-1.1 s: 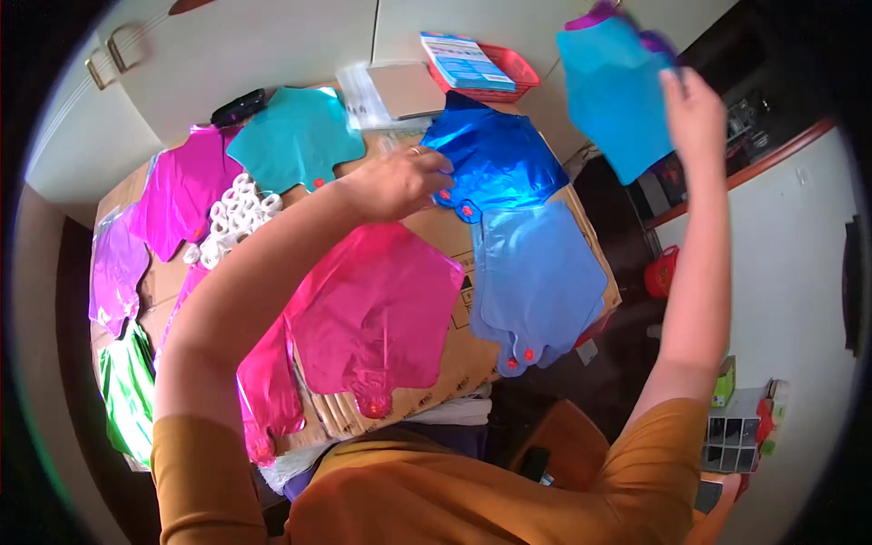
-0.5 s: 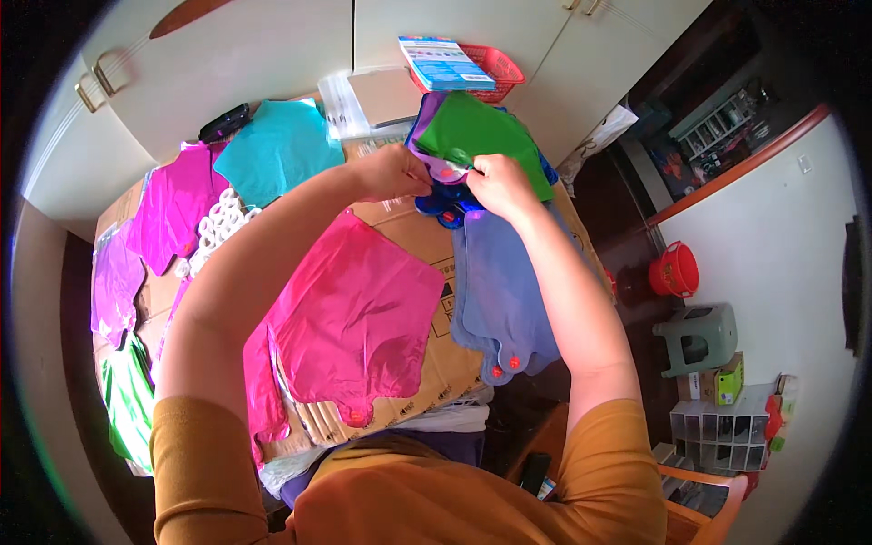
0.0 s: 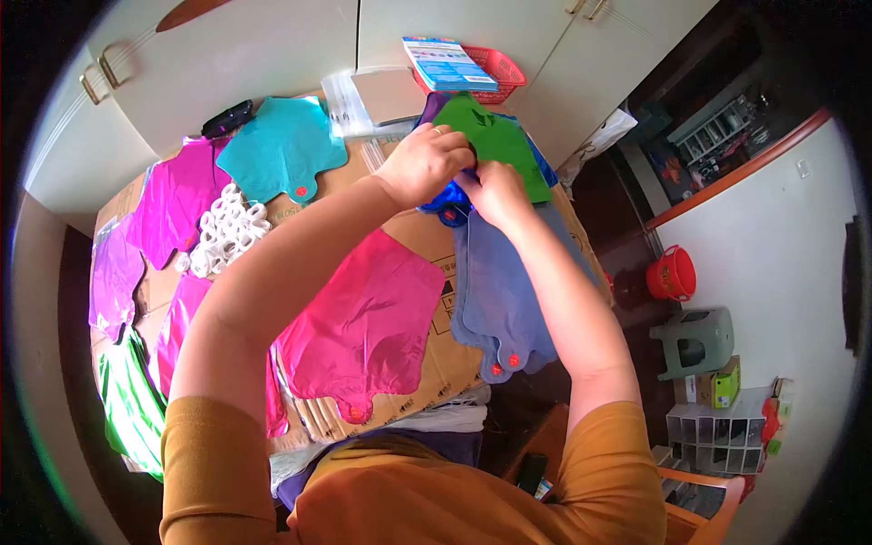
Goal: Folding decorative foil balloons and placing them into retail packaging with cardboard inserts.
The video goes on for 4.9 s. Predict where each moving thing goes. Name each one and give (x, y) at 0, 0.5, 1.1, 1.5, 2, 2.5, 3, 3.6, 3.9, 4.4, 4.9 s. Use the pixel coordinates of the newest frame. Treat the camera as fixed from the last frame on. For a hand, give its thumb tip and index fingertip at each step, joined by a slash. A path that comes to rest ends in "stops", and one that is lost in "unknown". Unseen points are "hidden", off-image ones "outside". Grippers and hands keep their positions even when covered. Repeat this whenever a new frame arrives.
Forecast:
stack of multicolored foil balloons: (488, 142) (615, 126) (553, 269) (535, 274) (542, 277) (544, 258) (722, 201) (341, 162) (324, 320) (327, 319) (334, 391)
dark blue foil balloon: (450, 198) (602, 152) hidden hidden hidden hidden hidden hidden hidden hidden hidden
light blue foil balloon: (507, 289) (507, 289) (507, 289) (515, 365) (524, 350) (528, 310) (710, 216) (360, 128) hidden hidden hidden
pink foil balloon: (362, 320) (362, 320) (362, 320) (362, 320) (362, 320) (362, 320) (362, 320) (362, 320) (362, 320) (350, 400) hidden
left hand: (457, 170)/(463, 166) (446, 196)/(443, 177) (478, 367)/(502, 358) (496, 361)/(514, 351) (509, 345)/(505, 334) (496, 338)/(506, 323) (501, 317)/(500, 287) (328, 475)/(329, 472) (363, 468)/(365, 465) (355, 435)/(377, 429) (370, 445)/(390, 432)
right hand: (456, 174)/(466, 165) (659, 136)/(653, 147) (548, 313)/(549, 310) (538, 334)/(534, 320) (540, 336)/(540, 327) (556, 306)/(557, 308) (728, 188)/(727, 195) (356, 91)/(361, 42) (377, 370)/(349, 364) (359, 389)/(367, 372) (400, 482)/(376, 457)

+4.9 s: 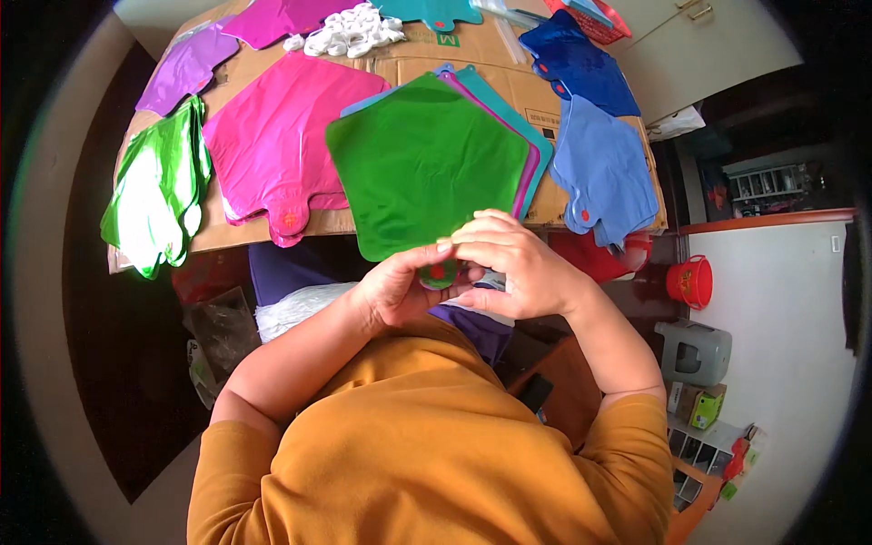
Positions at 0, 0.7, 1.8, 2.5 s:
stack of multicolored foil balloons: (433, 166) (458, 178) (457, 170) (458, 177)
left hand: (445, 242)/(465, 242) (459, 261)/(462, 276) (463, 242)/(468, 246) (471, 249)/(476, 255)
right hand: (466, 295)/(453, 252) (509, 116)/(496, 106) (470, 96)/(460, 87) (468, 84)/(470, 89)

